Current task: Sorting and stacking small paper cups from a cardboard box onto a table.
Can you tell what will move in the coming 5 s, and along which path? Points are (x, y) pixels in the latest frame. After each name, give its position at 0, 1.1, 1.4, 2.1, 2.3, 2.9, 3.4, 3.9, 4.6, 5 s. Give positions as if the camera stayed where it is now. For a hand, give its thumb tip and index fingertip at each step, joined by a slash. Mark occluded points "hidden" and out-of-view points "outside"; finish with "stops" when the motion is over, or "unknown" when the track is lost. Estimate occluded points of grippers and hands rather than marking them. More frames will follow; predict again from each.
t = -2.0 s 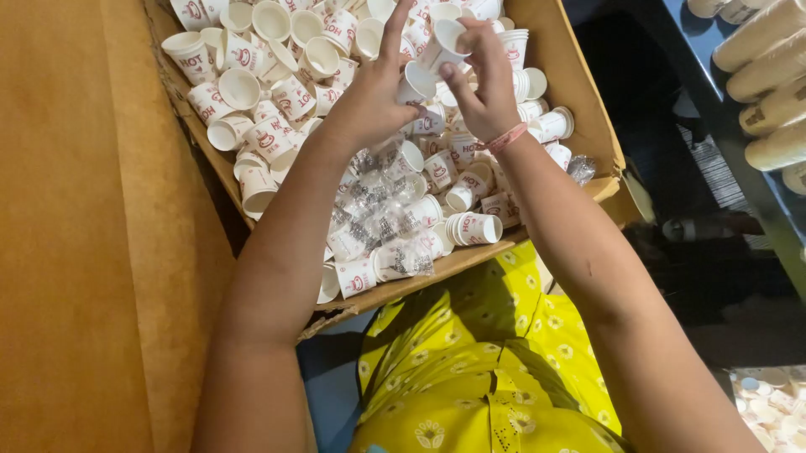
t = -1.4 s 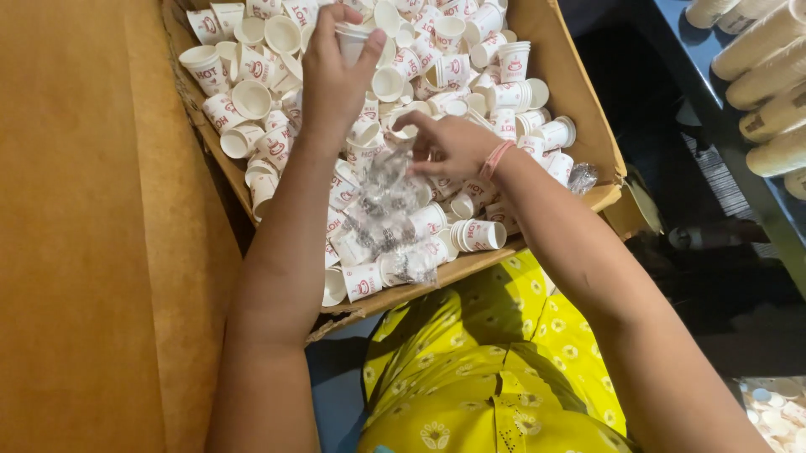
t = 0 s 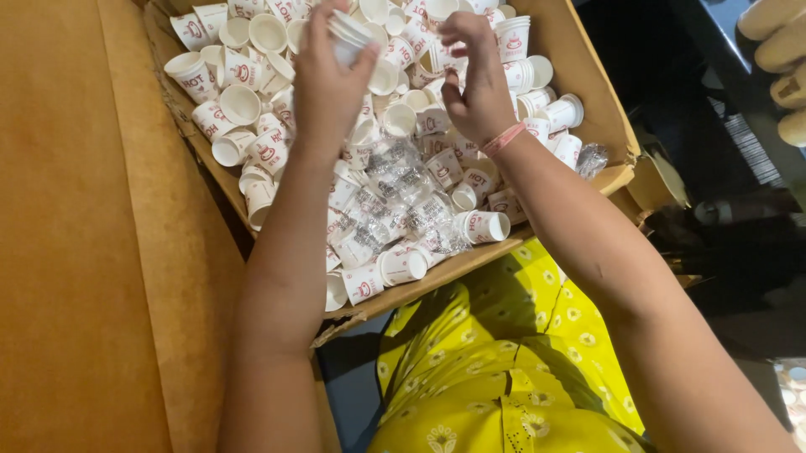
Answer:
stack of white paper cups: (349, 38) (407, 78) (404, 77) (387, 67) (394, 69) (398, 61) (402, 75) (388, 89) (391, 85) (399, 92)
white paper cup with red print: hidden hidden hidden (460, 23) (429, 45) hidden hidden hidden hidden hidden
white paper cup with red print: hidden hidden hidden hidden hidden hidden (444, 51) (436, 64) (412, 80) (416, 88)
left hand: (374, 47)/(344, 10) (428, 104)/(415, 44) (423, 107)/(403, 45) (412, 91)/(393, 26) (426, 97)/(403, 21) (432, 89)/outside (429, 102)/(411, 40) (403, 110)/(393, 67) (413, 106)/(394, 59) (414, 115)/(403, 62)
right hand: (453, 79)/(446, 21) (436, 92)/(435, 91) (433, 97)/(429, 86) (482, 31)/(486, 44) (461, 50)/(461, 55) (440, 74)/(440, 18) (446, 122)/(430, 101) (436, 84)/(441, 37) (433, 99)/(415, 49) (428, 105)/(421, 60)

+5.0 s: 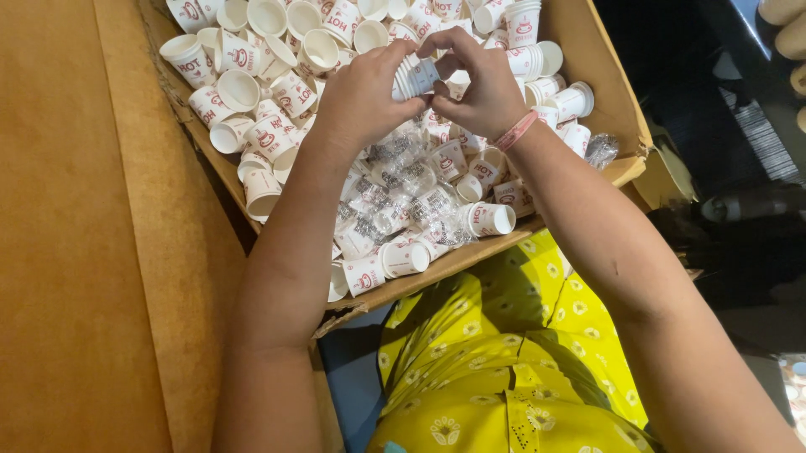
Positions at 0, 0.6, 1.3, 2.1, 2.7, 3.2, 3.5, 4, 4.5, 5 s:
stack of white paper cups: (405, 79) (401, 71) (400, 75) (399, 79) (400, 67) (401, 70) (403, 67) (401, 60) (399, 70) (401, 79)
few nested white paper cups: hidden hidden hidden hidden hidden hidden hidden (535, 12) (509, 9) (464, 42)
right hand: (435, 94)/(429, 46) (445, 75)/(437, 44) (444, 129)/(423, 120) (442, 69)/(444, 40) (435, 81)/(444, 53) (444, 81)/(445, 50) (445, 83)/(436, 46) (482, 62)/(493, 24) (492, 69)/(501, 34) (474, 52)/(466, 17)

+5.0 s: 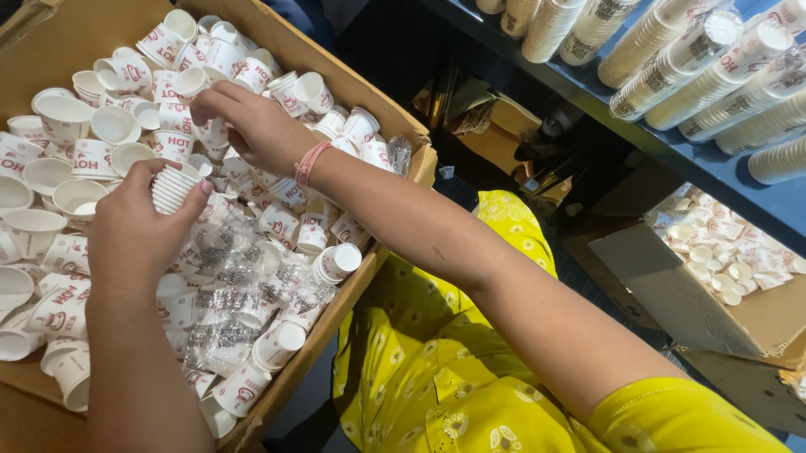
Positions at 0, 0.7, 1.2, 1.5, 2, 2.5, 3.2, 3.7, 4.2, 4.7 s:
few nested white paper cups: (212, 128) (192, 153) (197, 164) (193, 139) (204, 170) hidden hidden hidden hidden hidden
left hand: (210, 186)/(163, 171) (213, 192)/(168, 173) (206, 192)/(163, 149) (197, 192)/(150, 174) (209, 196)/(166, 161) (203, 197)/(156, 158) (216, 198)/(152, 137) (205, 198)/(158, 160) (212, 199)/(163, 157) (205, 196)/(146, 150)
right hand: (231, 129)/(194, 110) (221, 153)/(176, 117) (214, 166)/(162, 137) (211, 148)/(169, 115) (196, 194)/(155, 134) (210, 169)/(157, 140) (213, 170)/(162, 140) (257, 133)/(231, 101) (254, 121)/(235, 109) (207, 160)/(171, 139)

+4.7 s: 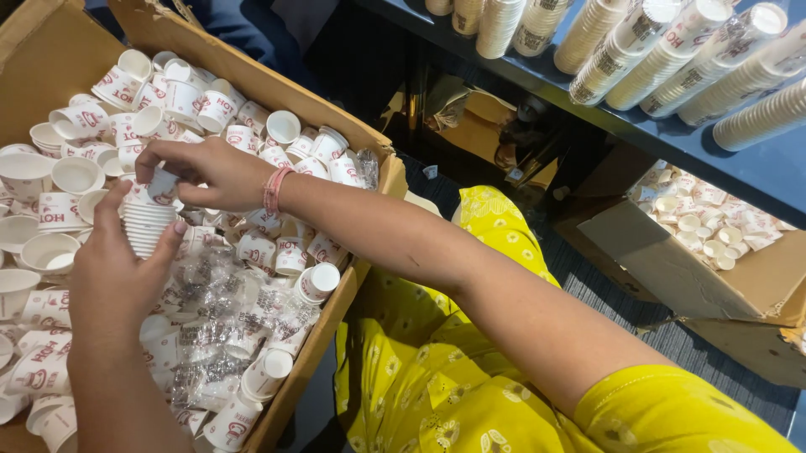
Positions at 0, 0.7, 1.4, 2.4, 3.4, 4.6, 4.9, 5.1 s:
stack of white paper cups: (146, 224) (152, 224) (155, 221) (160, 225) (162, 224) (163, 218) (159, 215) (164, 210)
left hand: (181, 227)/(118, 189) (187, 228)/(136, 192) (187, 228)/(131, 180) (189, 229)/(129, 178) (191, 231)/(140, 185) (186, 233)/(132, 187) (181, 230)/(119, 183) (190, 234)/(127, 181)
right hand: (180, 192)/(141, 176) (187, 211)/(160, 205) (189, 194)/(162, 188) (195, 200)/(134, 186) (235, 112)/(238, 105) (194, 155)/(177, 128) (199, 150)/(178, 123) (192, 152)/(180, 129)

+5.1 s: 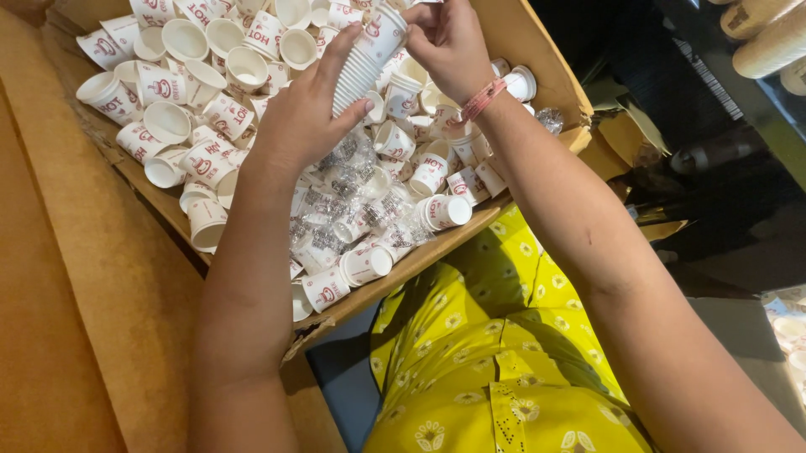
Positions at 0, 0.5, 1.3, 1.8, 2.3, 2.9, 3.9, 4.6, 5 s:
stack of white paper cups: (358, 73) (361, 72) (354, 68) (358, 70) (365, 73) (361, 65) outside outside outside
left hand: (368, 107)/(353, 27) (369, 109)/(361, 31) (369, 100)/(351, 20) (369, 106)/(350, 25) (373, 111)/(367, 29) (369, 99)/(344, 11) (381, 66)/(390, 47) (371, 86)/(381, 64) (375, 91)/(390, 64)
right hand: (407, 31)/(410, 1) (388, 51)/outside (413, 72)/(406, 29) (419, 21)/outside (395, 55)/(396, 0) (402, 59)/(386, 6) (722, 240)/(782, 201) outside outside

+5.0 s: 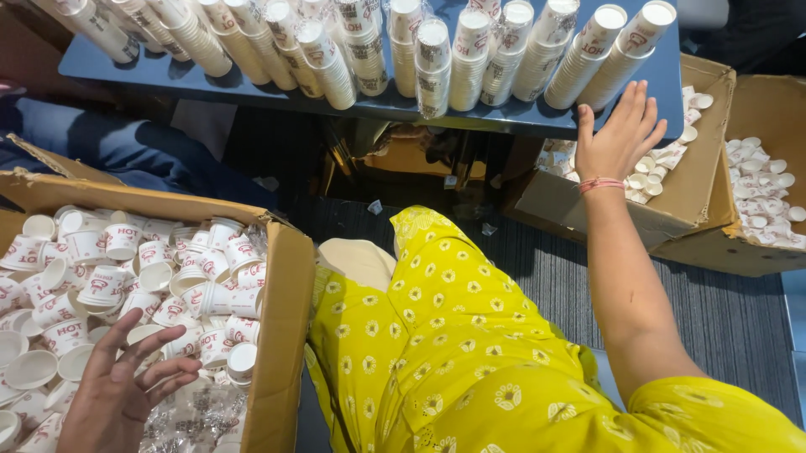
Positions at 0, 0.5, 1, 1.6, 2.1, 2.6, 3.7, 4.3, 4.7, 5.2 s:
white paper cup with red print: hidden hidden hidden (116, 292) (85, 341) (75, 347) (79, 354) (60, 370) (95, 368) (81, 369)
white paper cup with red print: hidden hidden hidden hidden hidden hidden hidden (125, 288) (67, 362) (68, 363)
left hand: (125, 355)/(134, 313) (122, 349)/(99, 309) (110, 367)/(23, 351) (140, 380)/(96, 366) (97, 356)/(60, 357) (92, 356)/(77, 368) (74, 360)/(54, 356) (94, 365)/(40, 373) (126, 361)/(76, 363) (115, 352)/(39, 352)
right hand: (580, 110)/(628, 87) (440, 171)/(481, 123) (93, 310)/(73, 303) (149, 302)/(116, 281) (122, 350)/(100, 321) (115, 342)/(38, 309) (107, 348)/(108, 340) (185, 321)/(169, 303) (88, 335)/(57, 336) (114, 346)/(51, 370)

